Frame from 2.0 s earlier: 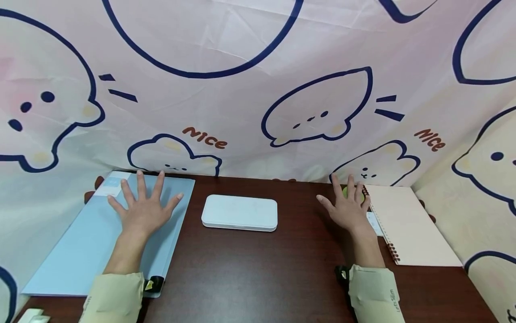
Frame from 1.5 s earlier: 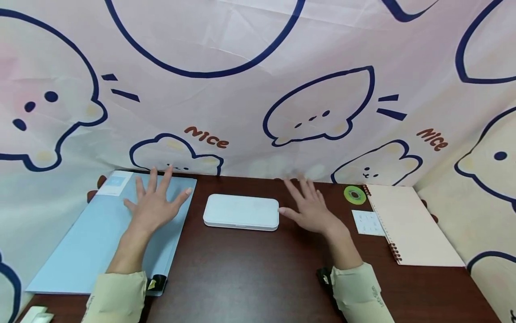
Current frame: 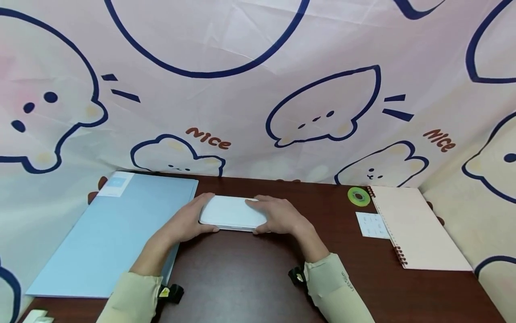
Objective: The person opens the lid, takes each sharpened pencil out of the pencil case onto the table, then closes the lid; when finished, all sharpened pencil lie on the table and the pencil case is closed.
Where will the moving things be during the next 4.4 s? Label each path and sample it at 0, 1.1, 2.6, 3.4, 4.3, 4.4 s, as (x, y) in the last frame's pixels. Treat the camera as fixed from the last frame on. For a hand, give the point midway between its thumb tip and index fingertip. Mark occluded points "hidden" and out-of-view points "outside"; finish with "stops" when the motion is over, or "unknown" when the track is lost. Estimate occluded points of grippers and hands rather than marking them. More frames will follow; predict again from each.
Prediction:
white pencil case lid: (234, 212) (235, 209) (242, 183) stops
right hand: (244, 215) (244, 213) (268, 177) (280, 185) (260, 210) (259, 211)

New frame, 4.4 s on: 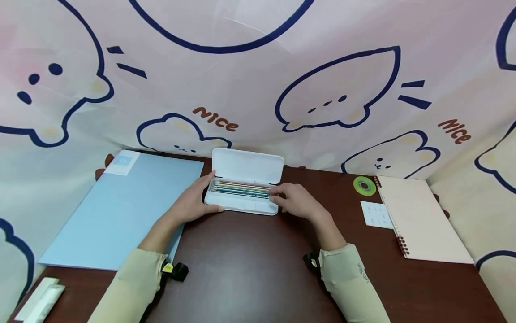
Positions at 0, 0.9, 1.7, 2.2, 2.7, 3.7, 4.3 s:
dark blue pencil: (242, 193) (244, 196) (260, 186) (295, 178) (323, 187) (311, 192) (311, 192)
right hand: (264, 197) (263, 201) (282, 187) (314, 180) (341, 190) (330, 195) (329, 194)

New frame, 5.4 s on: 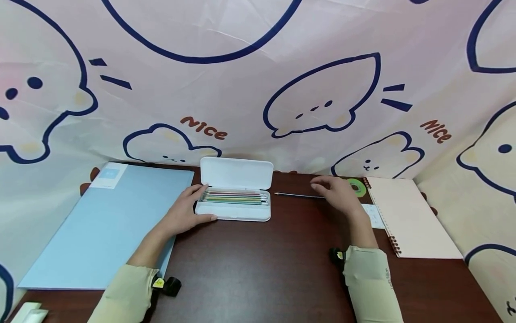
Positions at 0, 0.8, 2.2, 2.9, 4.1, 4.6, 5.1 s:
light blue pencil: hidden (233, 201) (233, 201) (234, 197) (302, 184) (315, 189) (306, 197)
right hand: (307, 184) (248, 197) (249, 206) (250, 199) (315, 189) (329, 191) (320, 196)

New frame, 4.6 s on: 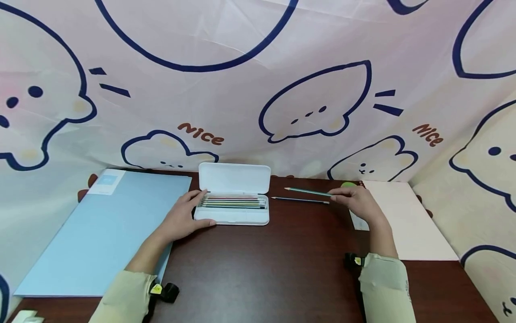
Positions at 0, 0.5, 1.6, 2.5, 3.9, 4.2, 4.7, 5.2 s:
light blue pencil: (311, 192) (302, 201) stops
right hand: (325, 194) (316, 200) (316, 202) (314, 206) (314, 208) (317, 206) (317, 202) (316, 201)

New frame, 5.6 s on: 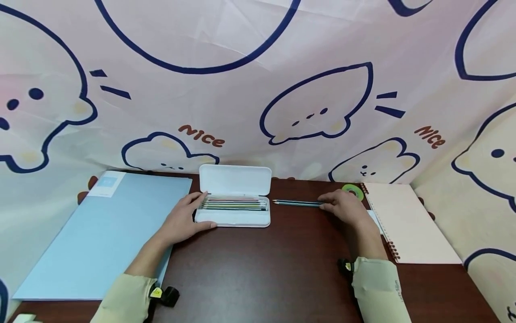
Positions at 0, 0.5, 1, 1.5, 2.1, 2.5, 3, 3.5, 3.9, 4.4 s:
teal green pencil: hidden hidden (233, 208) (233, 208) (233, 208) (233, 208) (234, 209) (236, 207) (267, 201) (296, 198)
right hand: (314, 203) (297, 198) (261, 201) (249, 210) (247, 215) (248, 215) (249, 211) (258, 206) (280, 203) (310, 203)

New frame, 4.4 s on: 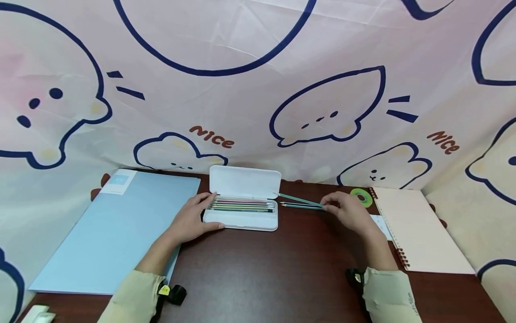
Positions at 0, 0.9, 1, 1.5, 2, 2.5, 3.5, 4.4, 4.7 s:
teal green pencil: (304, 201) (313, 209) stops
right hand: (317, 206) (332, 212) (332, 211) (324, 214) (327, 215) (331, 214) (333, 210) stops

